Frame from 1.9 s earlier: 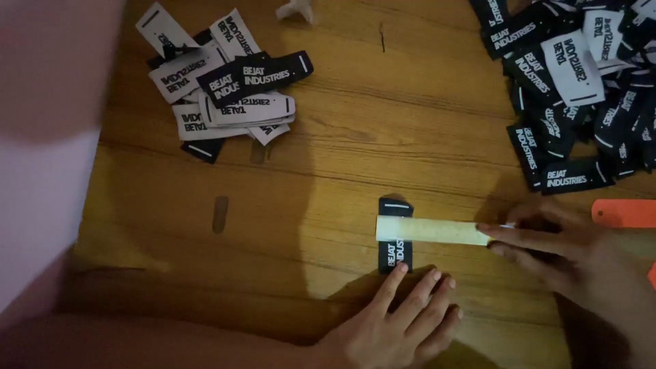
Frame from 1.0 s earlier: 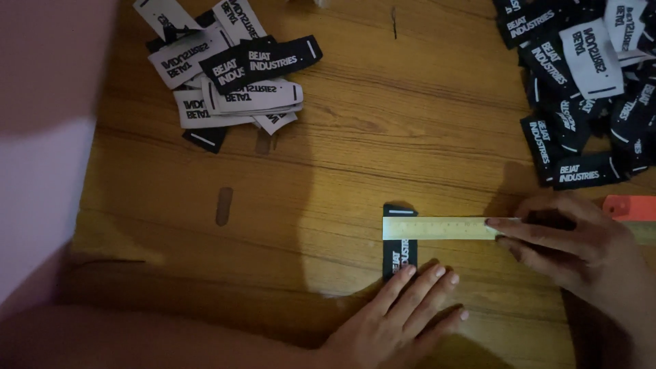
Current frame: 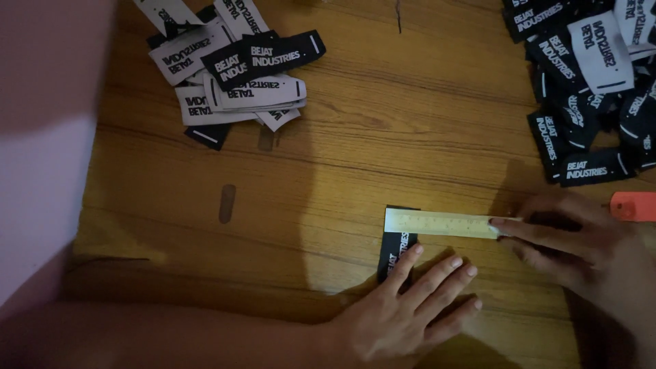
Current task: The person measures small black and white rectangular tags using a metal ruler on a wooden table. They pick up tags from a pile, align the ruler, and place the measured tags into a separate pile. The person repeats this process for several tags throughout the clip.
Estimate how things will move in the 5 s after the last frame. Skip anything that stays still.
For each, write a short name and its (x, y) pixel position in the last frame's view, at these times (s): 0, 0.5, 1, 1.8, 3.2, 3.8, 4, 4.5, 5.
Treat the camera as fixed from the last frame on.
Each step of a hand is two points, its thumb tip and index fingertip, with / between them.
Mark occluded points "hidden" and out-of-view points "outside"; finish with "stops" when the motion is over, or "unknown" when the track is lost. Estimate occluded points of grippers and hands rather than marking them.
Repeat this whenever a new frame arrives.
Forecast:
metal ruler: (478, 225) (476, 229) (476, 230) (471, 228) (556, 181) (557, 179) (557, 174) (550, 170) (478, 201)
black tag with white lettering: (398, 246) (398, 246) (397, 247) (394, 245) hidden (411, 237) (443, 179) (443, 170) (427, 177)
left hand: (446, 331)/(479, 300) (450, 332)/(479, 298) (451, 342)/(482, 300) (465, 311)/(485, 298) (446, 275)/(413, 256) (418, 260)/(402, 230) (436, 237)/(439, 170) (457, 306)/(464, 203) (449, 305)/(449, 209)
right hand: (515, 244)/(493, 222) (510, 253)/(494, 222) (508, 249)/(493, 228) (509, 250)/(490, 225) (575, 210)/(588, 182) (578, 205)/(590, 178) (575, 203)/(589, 177) (566, 208)/(578, 177) (499, 241)/(494, 209)

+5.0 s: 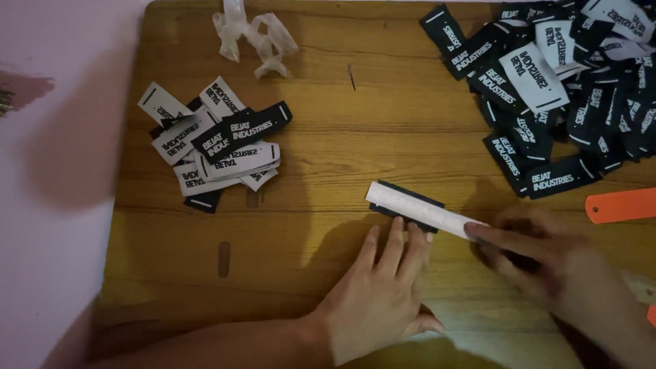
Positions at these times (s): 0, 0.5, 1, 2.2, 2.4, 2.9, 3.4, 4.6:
metal ruler: (457, 224) (458, 223) (461, 222) (463, 221) (463, 221) (470, 214) (495, 195) (468, 217)
black tag with white lettering: (405, 208) (406, 209) (406, 210) (406, 210) (406, 210) (406, 210) (403, 189) (397, 204)
left hand: (445, 331)/(427, 236) (446, 325)/(427, 231) (444, 324)/(430, 231) (444, 322)/(431, 232) (444, 322)/(432, 230) (444, 320)/(429, 230) (446, 308)/(409, 208) (441, 315)/(414, 249)
right hand: (485, 260)/(472, 230) (486, 255)/(470, 226) (488, 252)/(474, 224) (492, 250)/(476, 222) (492, 252)/(476, 221) (499, 242)/(489, 217) (521, 218)/(519, 193) (498, 246)/(483, 220)

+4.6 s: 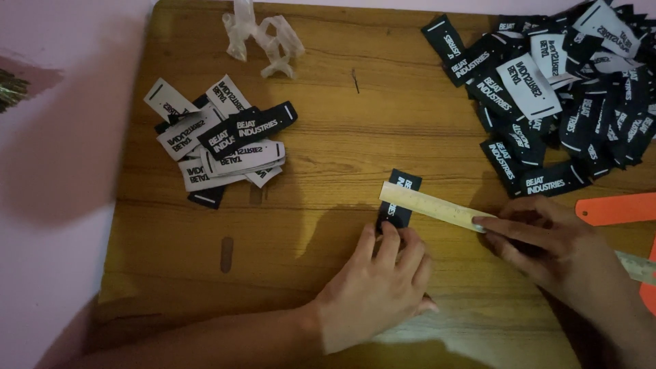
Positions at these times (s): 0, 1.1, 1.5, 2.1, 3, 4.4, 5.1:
metal ruler: (465, 218) (469, 209) (471, 209) (474, 209) (492, 192) (460, 208) (460, 206)
black tag with white lettering: (398, 204) (396, 203) (397, 205) (395, 207) (412, 185) (408, 190) (408, 191)
left hand: (439, 312)/(413, 247) (438, 308)/(416, 244) (438, 310)/(416, 244) (442, 311)/(424, 238) (431, 271)/(412, 195) (437, 293)/(427, 213) (439, 295)/(425, 209)
right hand: (494, 247)/(480, 221) (494, 238)/(483, 212) (495, 238)/(485, 212) (499, 235)/(490, 213) (515, 214)/(513, 192) (482, 234)/(471, 213) (481, 235)/(471, 212)

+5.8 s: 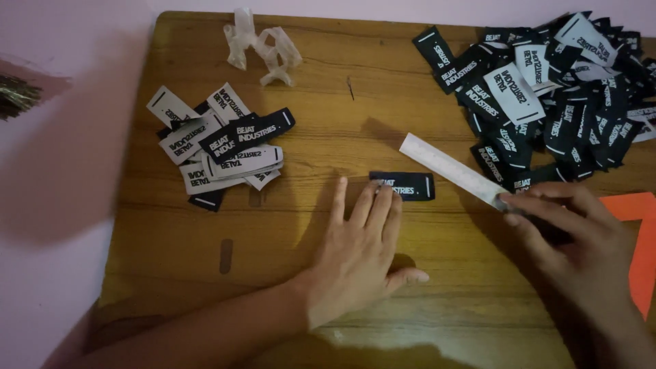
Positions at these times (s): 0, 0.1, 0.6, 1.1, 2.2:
metal ruler: (487, 191) (483, 194) (464, 209) (465, 201) (490, 179)
black tag with white lettering: (403, 186) (400, 185) (392, 188) (389, 192) (388, 195)
left hand: (432, 276)/(397, 196) (432, 280)/(398, 195) (434, 291)/(406, 211) (430, 288)/(396, 229) (431, 286)/(400, 229)
right hand: (509, 213)/(509, 194) (505, 215)/(503, 197) (488, 234)/(479, 215) (490, 230)/(479, 209) (518, 201)/(511, 179)

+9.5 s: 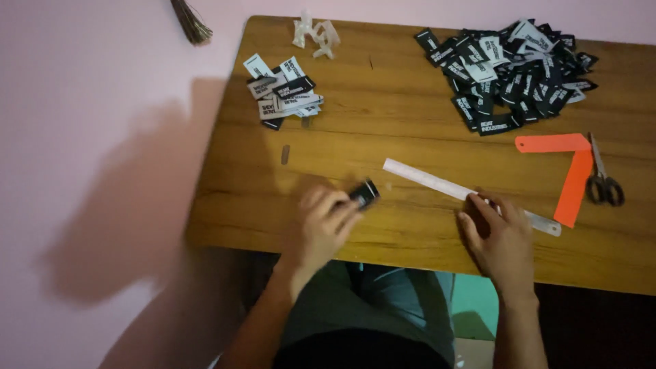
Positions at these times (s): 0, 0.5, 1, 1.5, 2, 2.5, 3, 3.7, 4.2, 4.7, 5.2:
metal ruler: (469, 196) (477, 235) (490, 244) (419, 279) (435, 275) (437, 274) (444, 268) (445, 272) (442, 272) (442, 266) (451, 253)
black tag with white lettering: (360, 198) (366, 212) (363, 212) (362, 214) (363, 216) (365, 218) (361, 219) (361, 221) (361, 222) (361, 219) (360, 214)
left hand: (358, 214)/(354, 207) (359, 267)/(358, 221) (346, 241)/(355, 234) (347, 241)/(351, 239) (350, 243)/(353, 239) (349, 247)/(355, 239) (349, 250)/(355, 238) (349, 248)/(355, 239) (351, 247)/(355, 239) (350, 244)/(355, 238) (362, 280)/(360, 215)
right hand: (458, 216)/(469, 196) (485, 280)/(483, 241) (517, 290)/(502, 264) (436, 308)/(429, 284) (456, 303)/(447, 280) (458, 302)/(448, 278) (462, 297)/(454, 275) (465, 297)/(456, 279) (462, 294)/(452, 276) (462, 289)/(455, 269) (463, 279)/(464, 259)

